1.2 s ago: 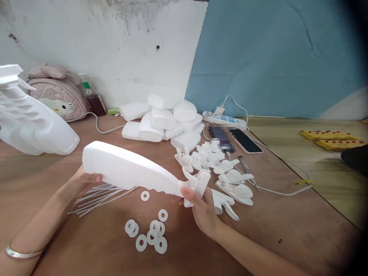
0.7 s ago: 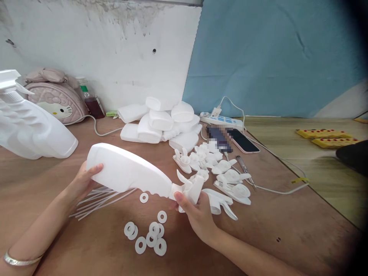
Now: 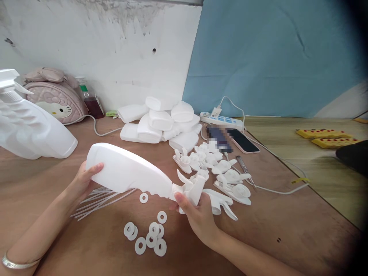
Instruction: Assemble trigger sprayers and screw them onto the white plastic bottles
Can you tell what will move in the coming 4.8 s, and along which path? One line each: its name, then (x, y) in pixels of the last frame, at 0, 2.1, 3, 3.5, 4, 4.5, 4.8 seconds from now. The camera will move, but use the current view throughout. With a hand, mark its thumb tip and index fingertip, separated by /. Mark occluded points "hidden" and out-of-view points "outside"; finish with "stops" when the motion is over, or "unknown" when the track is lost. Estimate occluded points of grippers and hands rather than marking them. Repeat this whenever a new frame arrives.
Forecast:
white spray bottle with trigger head: (135, 172) (150, 172) (66, 126) (62, 130) (56, 128) stops
left hand: (106, 162)/(111, 155) (112, 161)/(122, 158) (88, 157)/(94, 152) (96, 157)/(97, 154) unknown
right hand: (175, 192)/(175, 207) (159, 181)/(167, 155) (27, 99)/(50, 96) (15, 105)/(41, 94) (49, 127)/(57, 99) (206, 177)/(198, 170) (197, 180)/(192, 173)

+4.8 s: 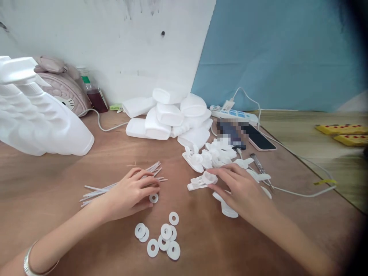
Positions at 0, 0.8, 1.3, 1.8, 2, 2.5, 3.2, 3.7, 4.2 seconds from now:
white trigger sprayer head: (203, 181) (166, 200) (167, 198) (161, 190) (168, 197) (166, 196) (165, 199) (167, 197) (164, 201)
white ring gasket: (154, 198) hidden hidden hidden hidden (168, 191) (167, 197) (168, 195) (168, 202)
left hand: (152, 200)/(158, 194) (161, 199)/(169, 198) (164, 209)/(174, 205) (165, 204)/(176, 199) (164, 203)/(175, 196) (160, 202)/(174, 192) (161, 201)/(167, 200) (161, 202)/(168, 197) (160, 205)/(167, 200)
right hand: (213, 182)/(207, 174) (174, 203)/(165, 193) (175, 204)/(165, 194) (176, 201)/(170, 189) (176, 202)/(171, 189) (179, 201)/(172, 191) (178, 203)/(170, 203) (176, 206)/(168, 199) (176, 208)/(166, 204)

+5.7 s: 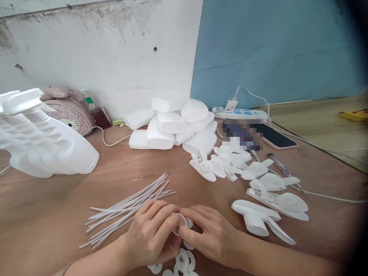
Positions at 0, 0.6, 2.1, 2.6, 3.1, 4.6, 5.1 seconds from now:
white trigger sprayer head: (180, 223) (178, 221) (178, 232) (172, 229) stops
white ring gasket: (180, 223) (177, 220) (179, 232) (178, 225) stops
thin white dip tube: hidden hidden hidden hidden hidden (144, 172) (123, 160)
left hand: (174, 230)/(181, 222) (175, 228)/(181, 217) (177, 240)/(182, 227) (150, 194)/(154, 181) (139, 212)/(142, 198) (148, 179)/(145, 179) (157, 192)/(156, 194)
right hand: (187, 229)/(178, 229) (185, 227)/(176, 216) (184, 240)/(178, 228) (183, 237)/(179, 226) (184, 235)/(178, 225) (183, 234)/(176, 223) (183, 232)/(176, 223)

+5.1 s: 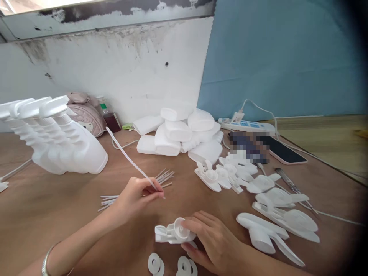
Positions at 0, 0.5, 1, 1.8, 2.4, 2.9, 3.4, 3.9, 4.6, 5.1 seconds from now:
white trigger sprayer head: (177, 232) (177, 228) (177, 227) (181, 229) (182, 228) (183, 231) (186, 232) (182, 231) (176, 227) (176, 227)
thin white dip tube: (133, 163) (138, 174) (139, 187) (138, 180) (119, 188) (153, 176) (153, 183) (177, 179) (175, 171) (167, 169)
left hand: (164, 196)/(163, 199) (174, 209)/(172, 212) (176, 211)/(172, 213) (178, 216)/(175, 219) (176, 218)/(174, 225) (181, 220)/(179, 227) (183, 224)/(184, 229) (188, 226)/(181, 217) (164, 128)/(155, 119) (181, 109)/(166, 103)
right hand: (188, 239)/(181, 229) (187, 233)/(182, 220) (187, 235)/(182, 220) (186, 237)/(181, 220) (185, 236)/(180, 220) (185, 238)/(180, 221) (185, 238)/(180, 224) (187, 235)/(179, 217) (187, 231)/(180, 210) (185, 235)/(178, 211)

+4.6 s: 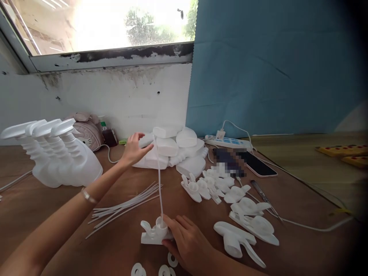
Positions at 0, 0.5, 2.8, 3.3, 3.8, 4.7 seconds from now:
white trigger sprayer head: (158, 233) (157, 234) hidden hidden (171, 216) (170, 216)
thin white dip tube: (160, 182) (153, 181) hidden hidden (164, 198) hidden
white plastic bottle: (166, 131) (165, 129) (55, 127) (56, 128) (87, 140) (143, 162)
left hand: (152, 145)/(145, 137) (168, 129)/(156, 123) outside/(2, 112) outside/(9, 109) unknown

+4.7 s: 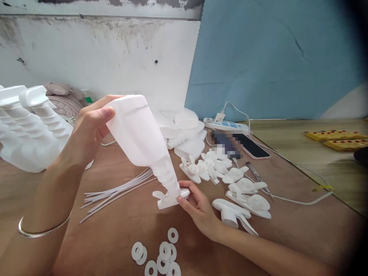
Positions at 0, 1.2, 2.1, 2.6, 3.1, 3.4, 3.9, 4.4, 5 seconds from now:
white trigger sprayer head: (171, 199) (172, 201) (173, 201) (173, 201) (174, 201) (174, 199) (173, 204) (174, 209) (176, 215)
white plastic bottle: (143, 142) (147, 142) (150, 139) (151, 137) (143, 142) (142, 141) (145, 143) (154, 146) (154, 145)
left hand: (115, 106)/(124, 113) (122, 121)/(126, 111) unknown
right hand: (179, 196)/(176, 188) (179, 197)/(176, 188) (180, 197)/(178, 189) (181, 198)/(179, 188) (180, 198)/(177, 188) (181, 196)/(179, 187) (181, 198)/(177, 190) (173, 209)/(173, 200) (180, 201)/(175, 201)

